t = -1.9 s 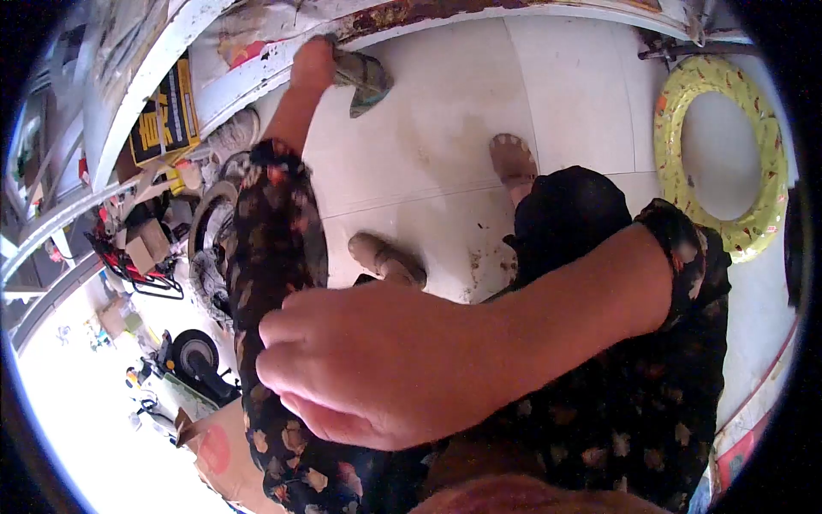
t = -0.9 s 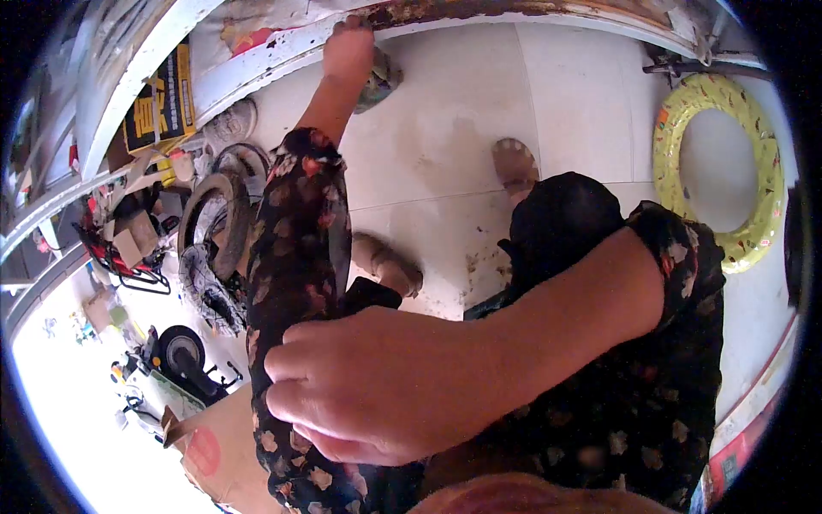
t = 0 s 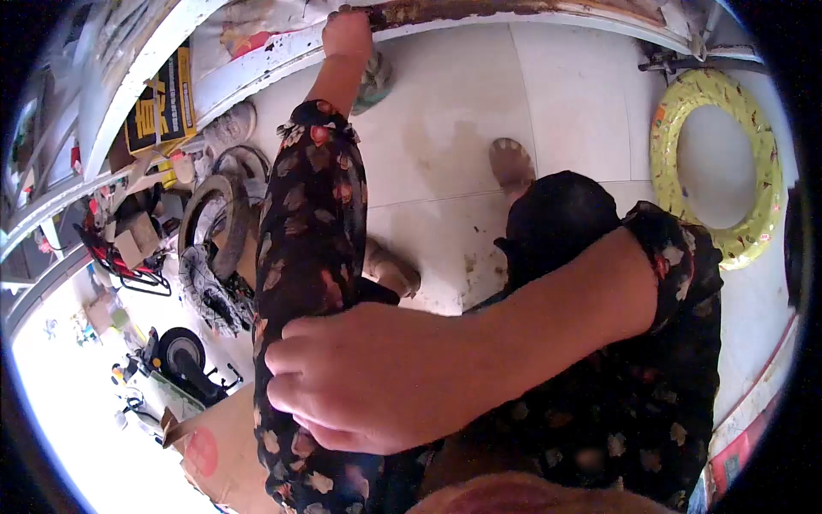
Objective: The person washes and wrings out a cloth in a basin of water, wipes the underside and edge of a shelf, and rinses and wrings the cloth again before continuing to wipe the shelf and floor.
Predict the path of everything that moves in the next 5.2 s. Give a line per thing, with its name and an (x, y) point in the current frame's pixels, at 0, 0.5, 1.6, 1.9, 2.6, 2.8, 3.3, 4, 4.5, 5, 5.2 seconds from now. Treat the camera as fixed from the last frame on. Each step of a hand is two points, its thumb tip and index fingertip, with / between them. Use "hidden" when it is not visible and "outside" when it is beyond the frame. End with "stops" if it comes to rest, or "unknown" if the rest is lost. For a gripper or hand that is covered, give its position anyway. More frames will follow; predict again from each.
olive green striped cloth: (374, 75) (380, 73) (354, 70) (340, 85) (340, 83) (331, 86) (336, 82) (334, 82) (337, 84) (352, 86) (336, 80)
left hand: (357, 31)/(356, 29) (355, 45)/(356, 42) (304, 45)/(302, 43) (294, 57)/(291, 56) (286, 71)/(284, 70) (283, 58)/(283, 55) (288, 56)/(288, 55) (279, 60)/(281, 58) (286, 65)/(286, 64) (314, 58)/(313, 54) (285, 59)/(283, 54)
right hand: (321, 428)/(318, 407) (331, 435)/(330, 411) (357, 431)/(346, 398) (375, 438)/(373, 407) (356, 435)/(355, 408) (348, 428)/(347, 404) (341, 422)/(344, 400) (359, 430)/(360, 402) (357, 442)/(357, 416) (344, 434)/(342, 412) (343, 431)/(342, 410)

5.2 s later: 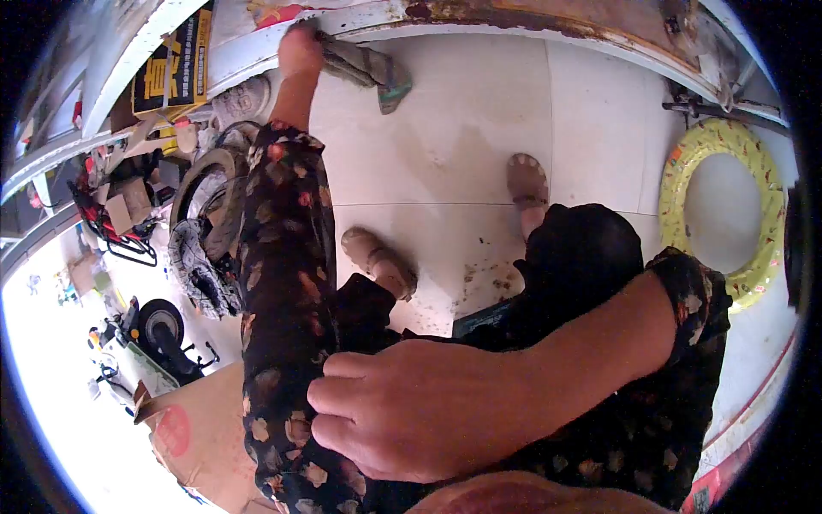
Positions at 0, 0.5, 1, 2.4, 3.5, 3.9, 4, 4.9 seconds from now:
olive green striped cloth: (365, 67) (384, 68) (370, 86) (305, 400) (354, 381) (343, 395) (337, 395) (363, 360)
left hand: (315, 37)/(313, 31) (358, 54)/(356, 43) (342, 85)/(352, 66) (288, 413)/(285, 405) (358, 385)/(350, 376) (337, 408)/(331, 401) (332, 404)/(330, 399) (359, 361)/(347, 359)
right hand: (362, 457)/(364, 436) (369, 443)/(371, 420) (363, 448)/(359, 430) (264, 394)/(266, 399) (330, 374)/(347, 366) (328, 386)/(338, 378) (328, 390)/(339, 381) (338, 359)/(345, 348)

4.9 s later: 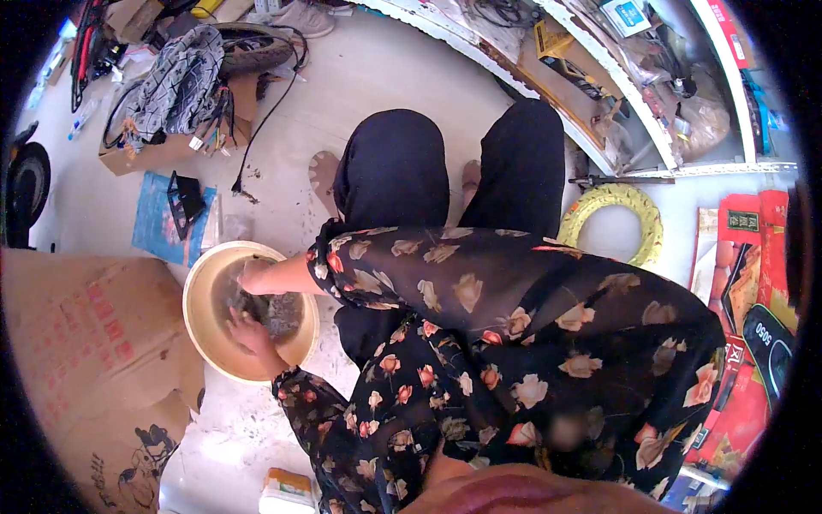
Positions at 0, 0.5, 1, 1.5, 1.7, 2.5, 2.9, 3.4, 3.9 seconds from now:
olive green striped cloth: (261, 306) (248, 287) (243, 282) (240, 307) (238, 301) (248, 296) (222, 323) (223, 326) (223, 316)
left hand: (248, 313)/(233, 307) (246, 305)/(239, 294) (247, 276)/(237, 281) (203, 297)/(208, 298) (213, 308)/(213, 316) (254, 312)/(238, 304) (233, 340)/(214, 329) (231, 328)/(215, 321) (201, 351)/(208, 326)
right hand: (241, 281)/(250, 277) (239, 261)/(253, 267) (230, 259)/(230, 277) (220, 289)/(224, 299) (230, 275)/(238, 278) (266, 290)/(233, 262) (244, 307)/(220, 288) (236, 342)/(201, 303) (224, 342)/(228, 336)

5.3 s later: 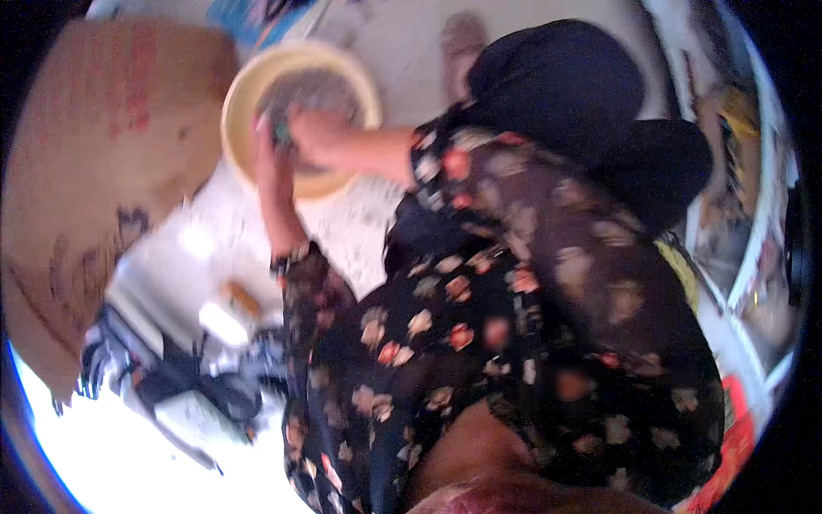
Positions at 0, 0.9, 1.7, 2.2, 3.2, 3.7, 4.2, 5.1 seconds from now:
olive green striped cloth: (280, 130) outside (658, 8) (681, 110) (680, 88) (666, 68) (653, 79) (667, 88)
left hand: (263, 127)/(273, 109) outside unknown
right hand: (296, 160)/(299, 123) outside (677, 58)/(665, 45) (739, 93)/(720, 64) (755, 116)/(745, 109) (693, 83)/(688, 70) (687, 70)/(665, 55) (690, 78)/(669, 61)

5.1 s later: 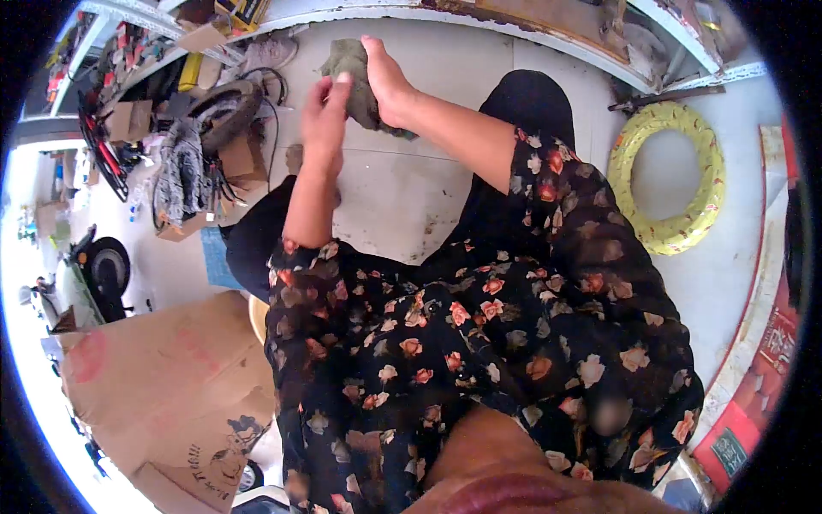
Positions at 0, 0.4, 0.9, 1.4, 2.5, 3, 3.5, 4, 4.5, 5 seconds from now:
olive green striped cloth: (360, 84) (353, 107) (361, 112) (370, 114) (383, 99) (428, 39) (411, 24) (409, 30) (422, 32) (420, 36)
left hand: (342, 81)/(343, 80) (331, 96)/(325, 90) (333, 101)/(327, 98) (343, 97)/(362, 94) (355, 71)/(377, 71) (417, 26)/(416, 29) (411, 20)/(409, 22) (410, 20)/(407, 21) (412, 21)/(407, 22) (405, 18)/(403, 21)
right hand: (363, 48)/(345, 65) (354, 63)/(361, 59) (351, 68)/(351, 70) (348, 76)/(344, 85) (410, 78)/(377, 46) (495, 69)/(484, 58) (516, 70)/(512, 68) (519, 73)/(513, 69) (508, 69)/(501, 66) (521, 77)/(513, 71)

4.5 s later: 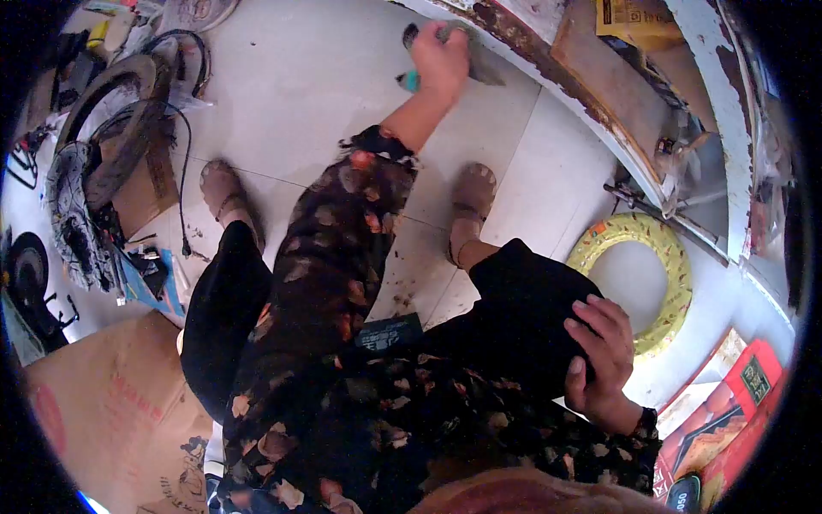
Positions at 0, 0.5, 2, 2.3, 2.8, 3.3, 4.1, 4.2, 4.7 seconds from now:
olive green striped cloth: (452, 54) (448, 60) (465, 58) (424, 55) (446, 58) (362, 26) (330, 42) (354, 13) (370, 38)
left hand: (446, 30)/(435, 25) (437, 22)/(431, 22) (459, 34)/(446, 30) (457, 35)/(446, 30) (467, 33)/(454, 28) (409, 9)/(397, 1) outside (391, 4)/(382, 1) (417, 7)/(398, 2)

